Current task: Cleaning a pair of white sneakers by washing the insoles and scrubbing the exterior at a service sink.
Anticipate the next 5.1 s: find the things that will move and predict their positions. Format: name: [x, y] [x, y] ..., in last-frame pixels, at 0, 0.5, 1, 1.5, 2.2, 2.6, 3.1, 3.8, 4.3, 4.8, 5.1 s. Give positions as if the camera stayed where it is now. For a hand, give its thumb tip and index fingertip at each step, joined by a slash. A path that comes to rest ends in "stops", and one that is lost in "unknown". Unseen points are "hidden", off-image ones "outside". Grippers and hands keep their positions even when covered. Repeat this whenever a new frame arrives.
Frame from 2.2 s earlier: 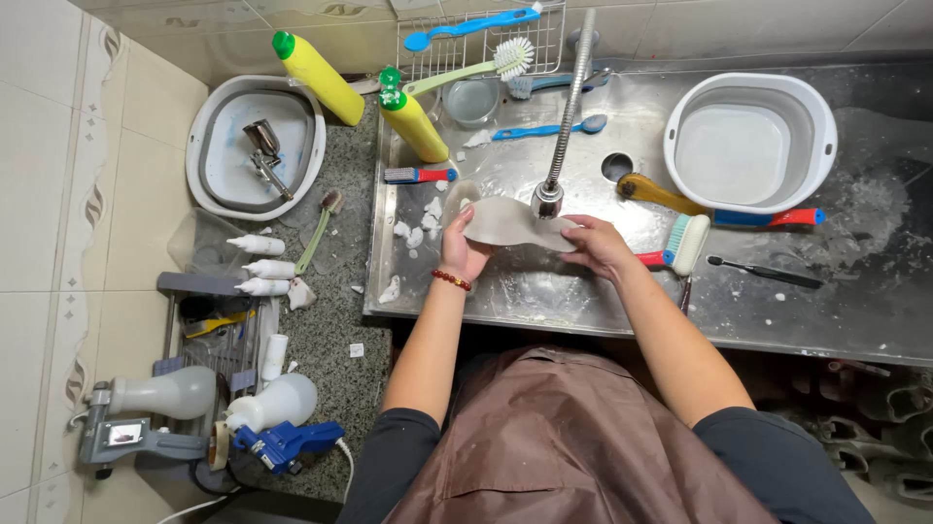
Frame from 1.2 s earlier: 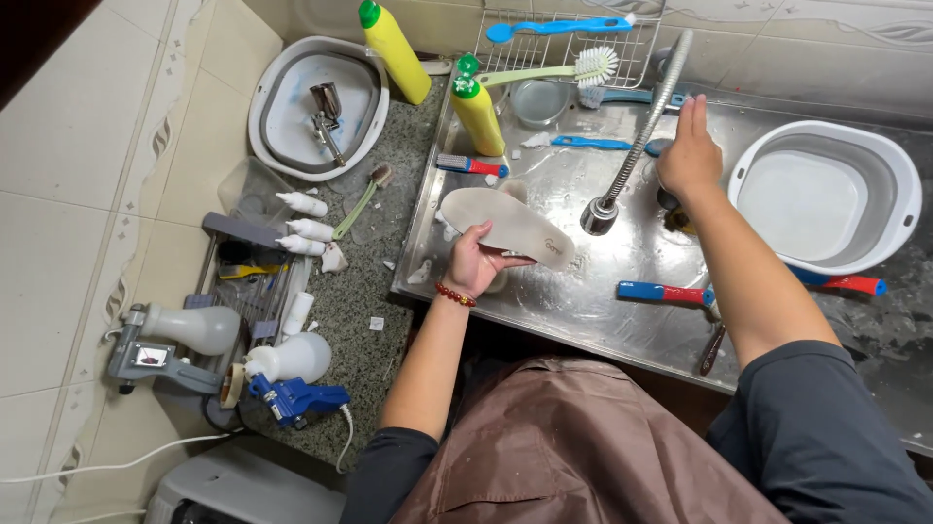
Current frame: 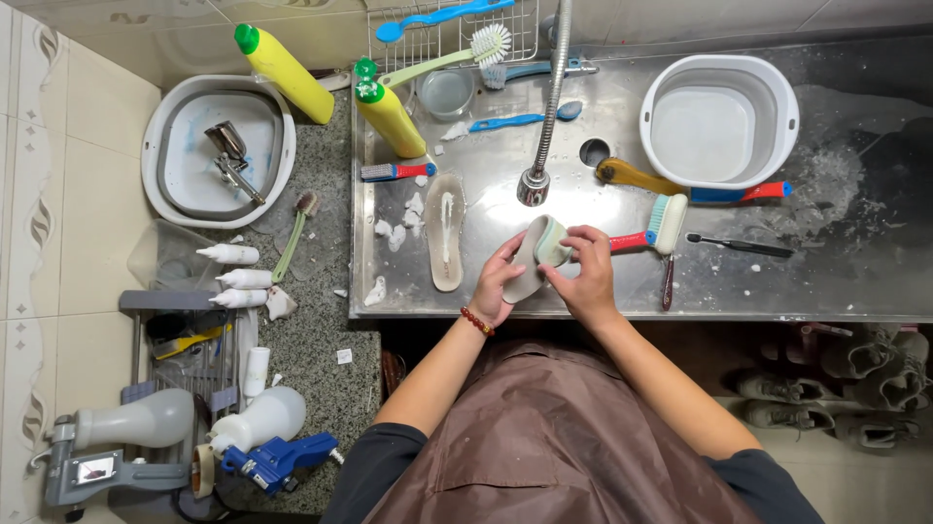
grey insole with pale blue underside: [536, 250] [543, 256] [534, 250] [527, 246] [502, 238] [501, 213] [512, 215] [511, 225] [530, 233] [534, 226] [520, 228]
left hand: [520, 267]/[530, 233] [533, 279]/[533, 242] [533, 267]/[528, 227] [544, 256]/[520, 223] [507, 225]/[507, 214] [524, 205]/[511, 224] [517, 211]/[519, 205] [535, 229]/[518, 207] [531, 214]/[536, 204] [535, 227]/[523, 207] [514, 223]/[510, 208]
right hand: [542, 268]/[560, 246] [549, 264]/[568, 238] [538, 274]/[538, 253] [534, 262]/[544, 241] [532, 285]/[526, 271] [597, 237]/[577, 244] [608, 221]/[588, 231] [590, 49]/[580, 45] [592, 117]/[581, 121] [550, 205]/[557, 193] [527, 220]/[517, 212]

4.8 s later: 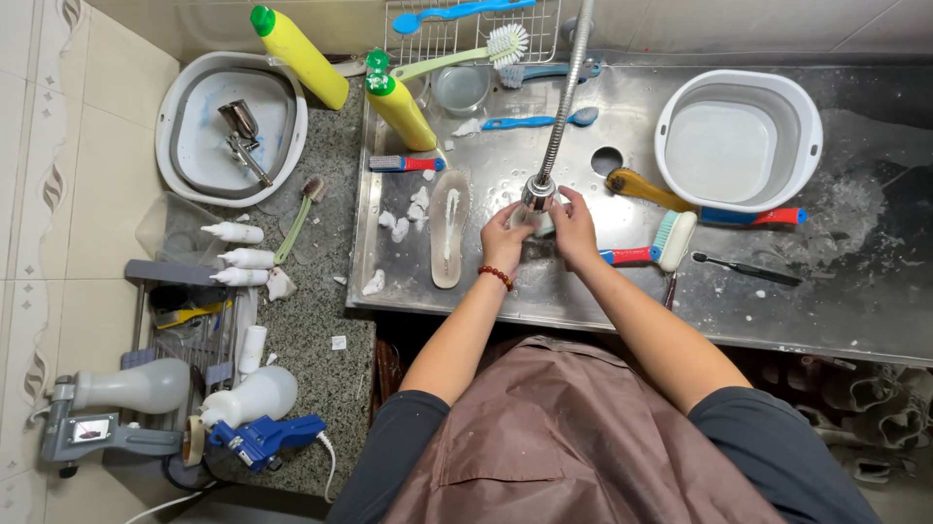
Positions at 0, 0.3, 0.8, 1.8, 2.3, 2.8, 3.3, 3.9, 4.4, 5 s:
grey insole with pale blue underside: [535, 223] [521, 224] [495, 222] [510, 222] [563, 215] [515, 214] [508, 231] [511, 231] [520, 222] [536, 215]
left hand: [536, 224]/[526, 202] [515, 218]/[513, 202] [455, 213]/[462, 205] [466, 213]/[495, 196] [523, 200]/[547, 194] [481, 209]/[496, 191] [490, 212]/[498, 194] [510, 218]/[504, 199] [509, 203]/[501, 194] [522, 197]/[519, 187]
right hand: [553, 202]/[561, 192] [528, 216]/[519, 208] [537, 199]/[509, 201] [542, 191]/[537, 196] [594, 184]/[597, 189] [540, 189]/[539, 186] [505, 215]/[531, 204] [525, 237]/[516, 222] [521, 227]/[532, 209] [533, 217]/[538, 203]

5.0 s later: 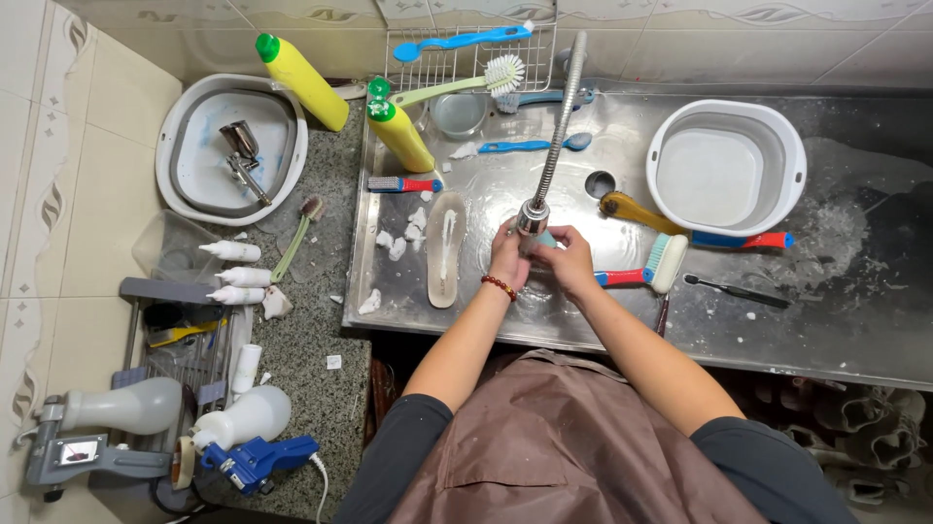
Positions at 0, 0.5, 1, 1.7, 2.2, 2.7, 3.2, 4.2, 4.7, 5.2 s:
grey insole with pale blue underside: [536, 243] [498, 250] [530, 273] [588, 246] [608, 178] [623, 159] [567, 266] [559, 326] [541, 317] [522, 308]
chrome faucet lever: [583, 96] [578, 102] [594, 113] [594, 113] [594, 113] [594, 113] [594, 113] [594, 113] hidden hidden
left hand: [523, 226]/[520, 216] [522, 259]/[504, 242] [545, 272]/[530, 259] [524, 262]/[517, 246] [506, 267]/[504, 256] [510, 271]/[507, 262] [535, 274]/[526, 262] [563, 291]/[561, 291] [573, 259]/[599, 239] outside
right hand: [534, 245]/[539, 232] [576, 145]/[576, 94] [555, 232]/[528, 240] [568, 238]/[568, 226] [576, 168]/[586, 183] [596, 142]/[604, 151] [559, 286]/[553, 242] [600, 310]/[569, 275] unknown

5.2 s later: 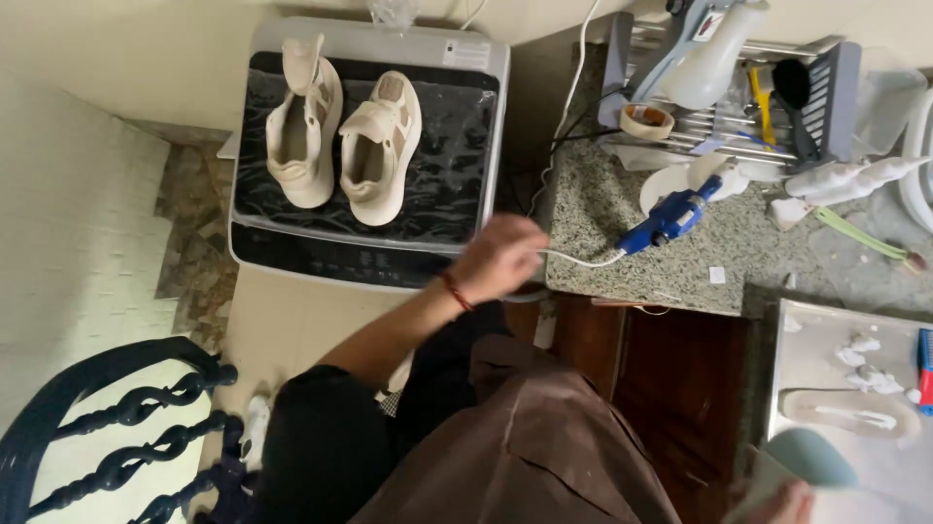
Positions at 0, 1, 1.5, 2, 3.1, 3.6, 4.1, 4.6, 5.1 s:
grey insole with pale blue underside: [795, 469] [477, 270] [466, 313] [441, 281] [432, 282] [430, 286] [423, 275] [422, 284] [422, 293]
white and beige sneaker: [379, 148] [401, 193] [443, 268] [438, 274] [433, 272] [422, 275] [418, 271] [422, 273] [414, 270]
left hand: [533, 259]/[540, 245] [370, 174]/[363, 171] [403, 227]/[400, 225] [424, 270]/[411, 250] [416, 281]/[402, 268] [409, 284]/[412, 277] [413, 289]/[412, 281] [403, 269]/[399, 262] [380, 253]/[378, 243]
right hand: [783, 450]/[765, 424] [490, 310]/[499, 283] [465, 334]/[490, 310] [444, 297]/[464, 291] [450, 301]/[429, 278] [456, 300]/[456, 295] [428, 308]/[433, 303] [431, 288]/[435, 285] [419, 294]/[424, 293]

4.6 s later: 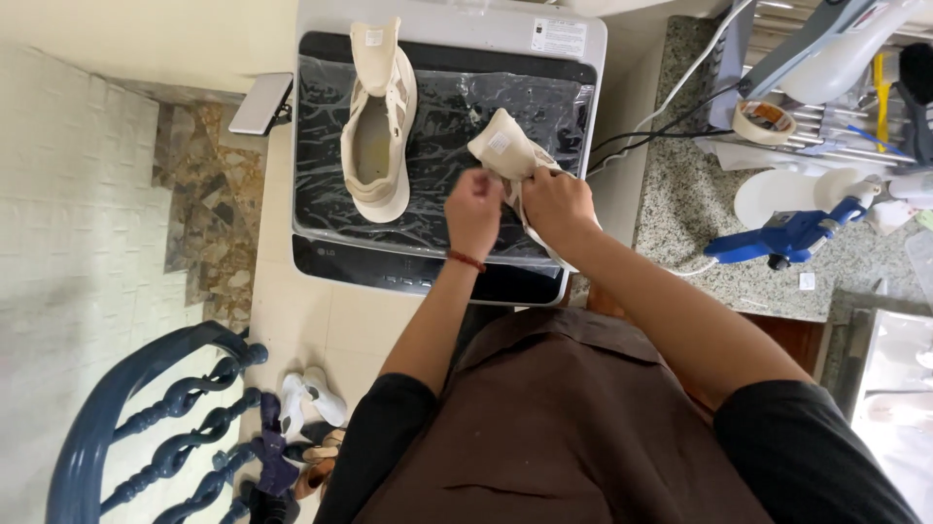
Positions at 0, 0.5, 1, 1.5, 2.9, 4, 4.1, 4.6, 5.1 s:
grey insole with pale blue underside: [525, 195] [525, 206] [525, 218] [538, 208] hidden hidden hidden hidden hidden
white and beige sneaker: [522, 182] [512, 179] [504, 201] [525, 190] [545, 184] [756, 290] [851, 331] outside outside
left hand: [501, 178]/[495, 169] [472, 160]/[469, 149] [482, 189]/[482, 191] [503, 185]/[498, 189] [513, 189]/[490, 156] [710, 234]/[756, 218] [822, 260]/[871, 245] outside outside
right hand: [534, 200]/[538, 196] [520, 206]/[525, 205] [547, 264]/[543, 248] [574, 253]/[563, 231] [544, 224]/[541, 195] [769, 365]/[769, 304] [863, 395]/[883, 346] outside outside

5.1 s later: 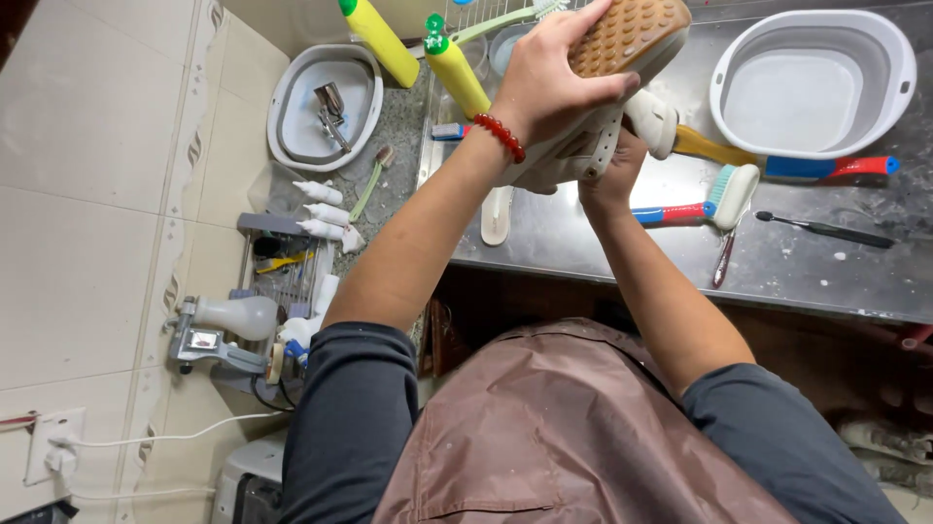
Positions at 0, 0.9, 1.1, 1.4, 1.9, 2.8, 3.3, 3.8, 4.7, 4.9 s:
white and beige sneaker: [590, 99] [481, 147] [450, 145] [467, 161] [479, 181] [468, 184] [468, 185] [467, 189] [453, 194] [455, 195]
left hand: [627, 87]/outside [423, 99]/[475, 80] [377, 100]/[450, 65] [391, 104]/[470, 72] [417, 119]/[470, 111] [409, 153]/[461, 122] [406, 162]/[458, 132] [406, 168]/[456, 136] [390, 186]/[431, 149] [395, 187]/[433, 152]
right hand: [577, 130]/[576, 123] [492, 180]/[472, 156] [486, 207]/[474, 188] [472, 213]/[457, 145] [512, 244]/[505, 233] [525, 258]/[524, 230] [508, 251]/[528, 214] [508, 235]/[525, 218] [487, 211]/[491, 202] [488, 223]/[492, 212]

